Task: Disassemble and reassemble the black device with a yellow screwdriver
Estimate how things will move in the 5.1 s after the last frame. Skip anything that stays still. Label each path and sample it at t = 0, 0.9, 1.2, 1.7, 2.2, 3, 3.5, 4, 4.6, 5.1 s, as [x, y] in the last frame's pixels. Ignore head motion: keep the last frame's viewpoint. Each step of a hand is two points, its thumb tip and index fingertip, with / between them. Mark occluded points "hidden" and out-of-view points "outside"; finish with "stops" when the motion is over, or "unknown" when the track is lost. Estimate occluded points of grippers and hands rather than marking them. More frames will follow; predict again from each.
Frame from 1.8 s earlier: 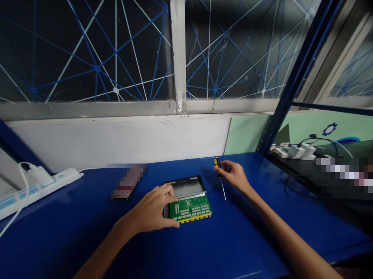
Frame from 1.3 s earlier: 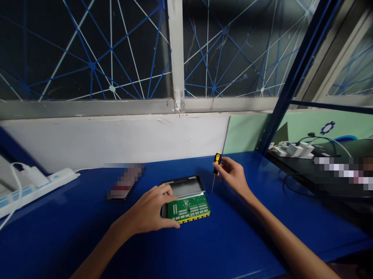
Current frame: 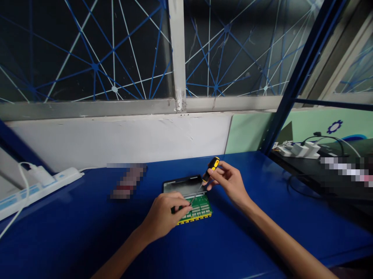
yellow and black screwdriver: [208, 174] [209, 173] [209, 174] [209, 174] [200, 179] [191, 183] [185, 182] [191, 183] stops
left hand: [191, 207]/[190, 213] [189, 204]/[191, 210] [189, 204]/[190, 209] [190, 203]/[190, 210] [192, 206]/[196, 208] [191, 209]/[191, 214] [190, 208]/[191, 214] [192, 206]/[193, 209] stops
right hand: [210, 171]/[210, 170] [211, 171]/[211, 170] [210, 170]/[212, 169] [210, 172]/[212, 170] [199, 183]/[199, 174] [190, 193]/[188, 177] [185, 193]/[180, 168] [188, 194]/[186, 167] [193, 193]/[188, 166] [191, 192]/[188, 165]

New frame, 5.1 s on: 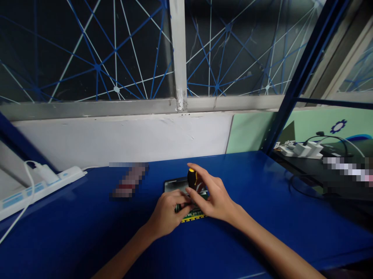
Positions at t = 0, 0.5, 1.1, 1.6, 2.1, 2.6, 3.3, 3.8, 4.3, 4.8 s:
left hand: [193, 205]/[196, 207] [192, 206]/[197, 208] [192, 203]/[193, 210] [190, 205]/[195, 210] [191, 205]/[193, 209] [192, 205]/[193, 213] [192, 203]/[190, 213] [192, 204]/[189, 212] [191, 203]/[193, 215] [191, 204]/[193, 215]

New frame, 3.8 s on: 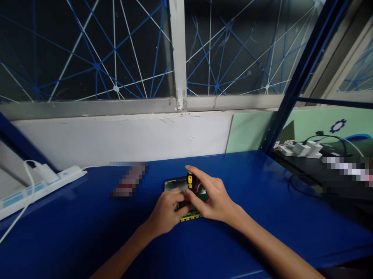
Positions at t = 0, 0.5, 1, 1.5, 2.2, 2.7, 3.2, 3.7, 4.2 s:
yellow and black screwdriver: [191, 182] [190, 182] [192, 183] [224, 153] [216, 158] [216, 158] [218, 157] [206, 165] [207, 165]
left hand: [191, 204]/[189, 211] [191, 202]/[193, 214] [191, 203]/[193, 214] [193, 204]/[199, 199] [194, 207]/[200, 203] [194, 207]/[200, 205] [194, 205]/[199, 202] [195, 204]/[196, 206] [193, 201]/[196, 205]
right hand: [192, 193]/[187, 167] [191, 194]/[186, 167] [188, 192]/[188, 168] [219, 156]/[227, 139] [212, 162]/[217, 147] [212, 163]/[216, 148] [213, 160]/[219, 145] [200, 170]/[208, 151] [202, 169]/[209, 150]

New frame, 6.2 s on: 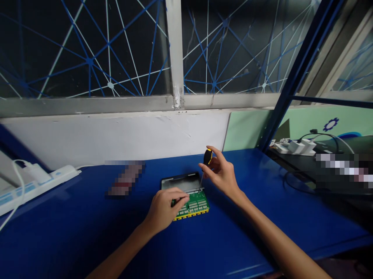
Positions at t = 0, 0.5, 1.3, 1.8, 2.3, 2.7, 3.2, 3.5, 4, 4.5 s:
yellow and black screwdriver: [206, 161] [206, 161] [204, 164] [200, 168] [201, 168] [202, 167] [201, 167] [201, 166] [202, 169] [201, 165]
left hand: [187, 198]/[191, 201] [187, 198]/[191, 201] [186, 198]/[192, 200] [187, 198]/[192, 198] [185, 195]/[191, 195] [185, 195]/[190, 194] [183, 192]/[188, 194] [180, 189]/[186, 189] stops
right hand: [202, 166]/[206, 148] [202, 165]/[206, 149] [203, 170]/[202, 152] [200, 175]/[196, 154] [199, 174]/[196, 154] [200, 173]/[198, 152] stops

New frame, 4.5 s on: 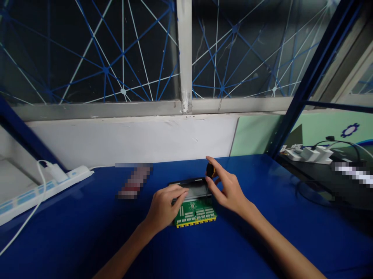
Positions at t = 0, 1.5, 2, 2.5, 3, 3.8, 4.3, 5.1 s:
yellow and black screwdriver: [210, 172] [210, 172] [208, 175] [216, 172] stops
left hand: [186, 194]/[191, 194] [194, 197]/[197, 201] [199, 196]/[201, 202] [197, 196]/[201, 200] [195, 194]/[199, 195] [193, 194]/[199, 191] [195, 194]/[198, 195] [194, 195]/[198, 195]
right hand: [209, 180]/[207, 158] [209, 180]/[207, 159] [208, 181]/[202, 162] [214, 178]/[211, 158] [215, 178]/[213, 158] [214, 178]/[213, 159] [216, 177]/[214, 157] [215, 181]/[212, 158]

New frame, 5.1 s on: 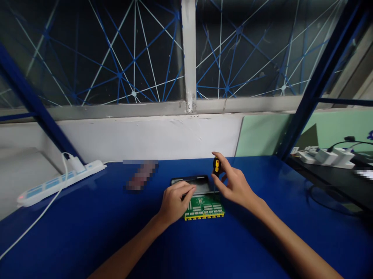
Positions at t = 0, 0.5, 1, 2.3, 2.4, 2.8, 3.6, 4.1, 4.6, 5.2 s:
yellow and black screwdriver: [217, 169] [214, 170] [214, 170] [217, 167] [216, 168] [197, 168] [189, 171] stops
left hand: [193, 189]/[198, 190] [194, 190]/[199, 191] [195, 191]/[200, 192] [199, 195]/[201, 198] [200, 196]/[200, 196] [191, 192]/[195, 193] [189, 195]/[191, 199] [190, 193]/[192, 193] [188, 193]/[192, 197] [188, 191]/[189, 199]
right hand: [215, 176]/[212, 154] [213, 178]/[211, 155] [212, 178]/[211, 155] [210, 174]/[224, 150] [209, 175]/[223, 151] [192, 177]/[198, 152] [186, 182]/[187, 156] [186, 179]/[183, 158] [188, 180]/[187, 157] [189, 181]/[188, 156]

